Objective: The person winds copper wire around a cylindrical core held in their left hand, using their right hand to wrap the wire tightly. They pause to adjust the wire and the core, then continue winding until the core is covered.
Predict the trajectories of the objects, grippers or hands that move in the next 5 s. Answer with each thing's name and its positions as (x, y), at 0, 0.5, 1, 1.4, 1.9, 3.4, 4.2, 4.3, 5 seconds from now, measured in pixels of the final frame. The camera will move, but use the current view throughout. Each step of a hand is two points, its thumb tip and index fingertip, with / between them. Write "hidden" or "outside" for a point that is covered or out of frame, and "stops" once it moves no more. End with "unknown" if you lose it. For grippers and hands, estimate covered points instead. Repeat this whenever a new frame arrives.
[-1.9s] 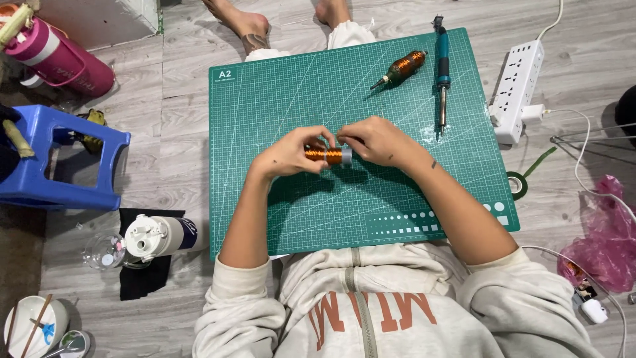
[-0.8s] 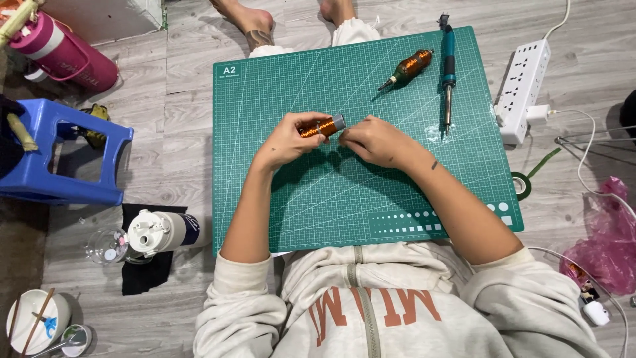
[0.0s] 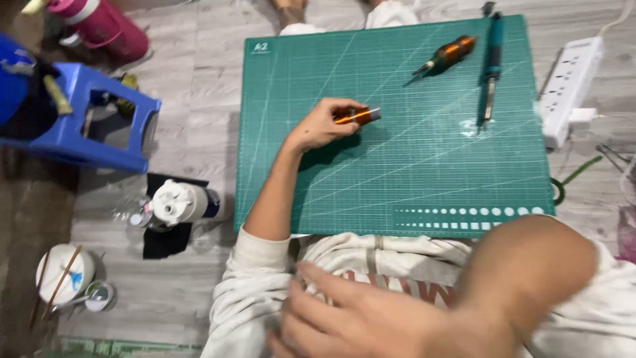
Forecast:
gray tube wound with copper wire: (357, 117) (355, 116) (352, 114) (353, 117) (349, 111) (355, 120) (359, 128) (369, 141) (369, 140)
left hand: (355, 130)/(365, 111) (355, 132)/(362, 110) (353, 125)/(362, 106) (352, 128)/(363, 108) (351, 122)/(359, 98) (353, 132)/(354, 111) (359, 142)/(355, 121) (368, 153)/(368, 134) (366, 153)/(366, 133)
right hand: (323, 330)/(269, 323) (357, 321)/(291, 332) (348, 352)/(310, 341) outside/(354, 319) (377, 124)/(375, 123) (377, 140)/(373, 144) (383, 127)/(374, 130) (389, 118)/(378, 122) (389, 118)/(380, 122)

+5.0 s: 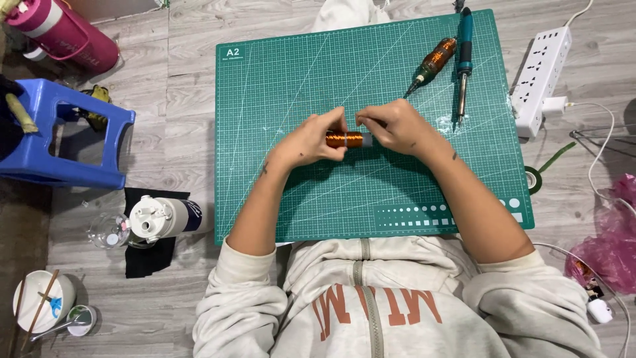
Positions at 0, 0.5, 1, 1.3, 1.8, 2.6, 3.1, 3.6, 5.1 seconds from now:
gray tube wound with copper wire: (347, 139) (333, 117) (334, 117) (345, 139) (336, 121) (338, 138) (334, 126) (324, 116) (332, 128)
left hand: (345, 152)/(343, 132) (336, 131)/(327, 111) (339, 129)/(328, 109) (343, 150)/(342, 132) (336, 132)/(328, 114) (338, 149)/(335, 132) (334, 140)/(327, 122) (326, 130)/(317, 112) (332, 143)/(331, 124)
right hand: (365, 115)/(356, 121) (355, 136)/(350, 145) (356, 138)/(351, 142) (361, 116)/(352, 123) (359, 133)/(351, 139) (362, 114)/(354, 122) (355, 134)/(351, 141) (351, 139)/(348, 146) (356, 142)/(356, 148)

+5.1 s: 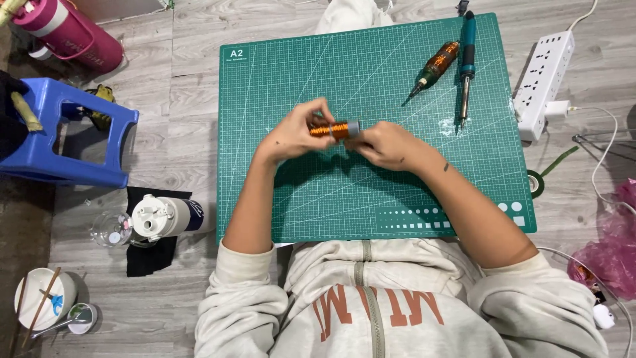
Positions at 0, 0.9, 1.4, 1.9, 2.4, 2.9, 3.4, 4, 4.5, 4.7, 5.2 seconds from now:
gray tube wound with copper wire: (334, 129) (337, 145) (334, 135) (328, 126) (332, 125) (339, 137) (351, 133) (348, 129) (315, 112) (294, 101) (269, 107)
green spool of copper wire with pointed tip: (437, 65) (437, 65) (437, 65) (437, 65) (437, 65) (437, 65) (437, 65) (436, 68) (430, 66) (427, 70) (425, 74)
left hand: (334, 144)/(332, 125) (334, 159)/(333, 139) (332, 148)/(330, 129) (330, 140)/(323, 121) (330, 139)/(326, 121) (337, 150)/(334, 131) (349, 148)/(365, 121) (348, 146)/(362, 120) (318, 127)/(328, 97) (298, 117)/(305, 83) (278, 129)/(282, 91)
right hand: (358, 144)/(357, 150) (361, 123)/(355, 133) (360, 127)/(353, 137) (359, 133)/(355, 143) (361, 140)/(351, 142) (361, 127)/(359, 135) (372, 118)/(363, 107) (451, 62)/(433, 55) (443, 71)/(433, 52) (438, 75)/(431, 55) (436, 76)/(412, 31)

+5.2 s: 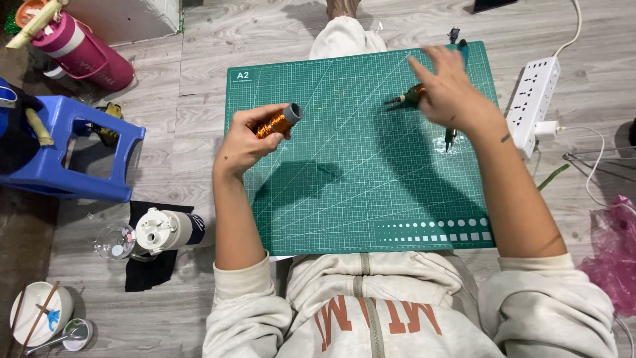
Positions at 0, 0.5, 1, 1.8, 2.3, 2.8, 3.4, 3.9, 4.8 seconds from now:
gray tube wound with copper wire: (278, 121) (295, 124) (305, 151) (318, 159) (316, 144) (312, 136) (316, 135) (321, 142) (317, 141)
left hand: (287, 142)/(290, 107) (299, 138)/(307, 111) (305, 166)/(310, 143) (314, 172)/(326, 150) (315, 157)/(318, 137) (313, 148)/(317, 127) (316, 147)/(319, 127) (322, 154)/(330, 132) (317, 153)/(320, 136)
right hand: (433, 96)/(411, 55) (321, 132)/(324, 132) (324, 125)/(324, 129) (340, 142)/(334, 150) (343, 153)/(335, 161) (339, 161)/(331, 168) (343, 153)/(331, 157) (345, 148)/(340, 158) (343, 160)/(334, 165)

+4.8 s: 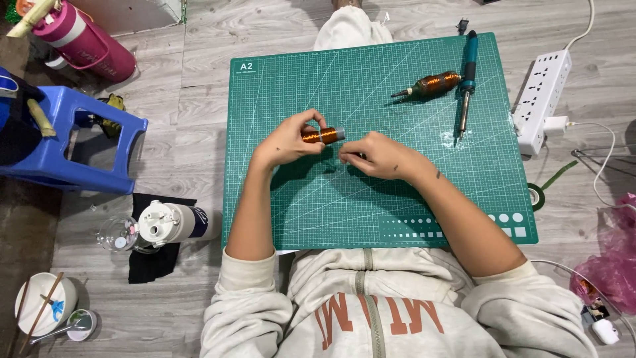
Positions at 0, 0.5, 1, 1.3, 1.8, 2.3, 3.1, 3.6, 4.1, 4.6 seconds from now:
gray tube wound with copper wire: (322, 135) (335, 147) (337, 149) (334, 143) (338, 148) (330, 130) (324, 128) (332, 144) (334, 153) (328, 138)
left hand: (321, 148)/(325, 130) (336, 161)/(344, 139) (333, 162)/(343, 142) (334, 157)/(343, 134) (334, 163)/(343, 143) (331, 145)/(335, 121) (324, 142)/(326, 119) (332, 158)/(340, 136) (330, 165)/(342, 144) (326, 152)/(333, 132)
right hand: (349, 155)/(339, 160) (355, 141)/(347, 144) (356, 132)/(354, 140) (360, 141)/(351, 146) (357, 130)/(355, 138) (355, 144)/(347, 148) (356, 149)/(346, 154) (357, 144)/(358, 152) (356, 132)/(353, 140) (353, 144)/(353, 153)

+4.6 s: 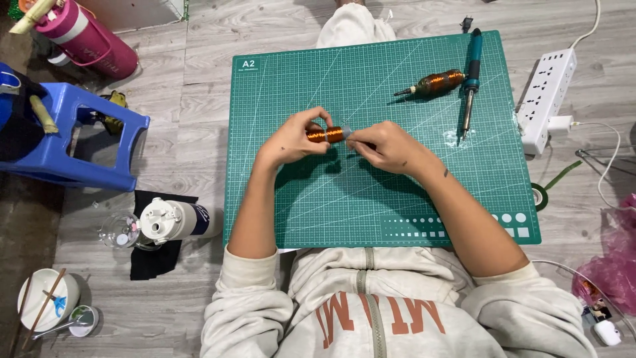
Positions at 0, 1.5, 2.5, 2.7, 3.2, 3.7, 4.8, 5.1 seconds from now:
gray tube wound with copper wire: (328, 134) (332, 138) (336, 137) (325, 127) (327, 131) (337, 149) (337, 146) (332, 120)
left hand: (326, 149)/(333, 128) (329, 153)/(335, 132) (335, 151)/(342, 128) (325, 140)/(327, 120) (327, 146)/(335, 124) (333, 160)/(346, 142) (336, 159)/(345, 137) (335, 132)/(337, 106)
right hand: (353, 141)/(353, 149) (357, 138)/(352, 143) (360, 142)/(363, 148) (353, 145)/(348, 150) (355, 147)/(350, 151) (362, 132)/(355, 138) (364, 127)/(360, 137) (360, 136)/(363, 142)

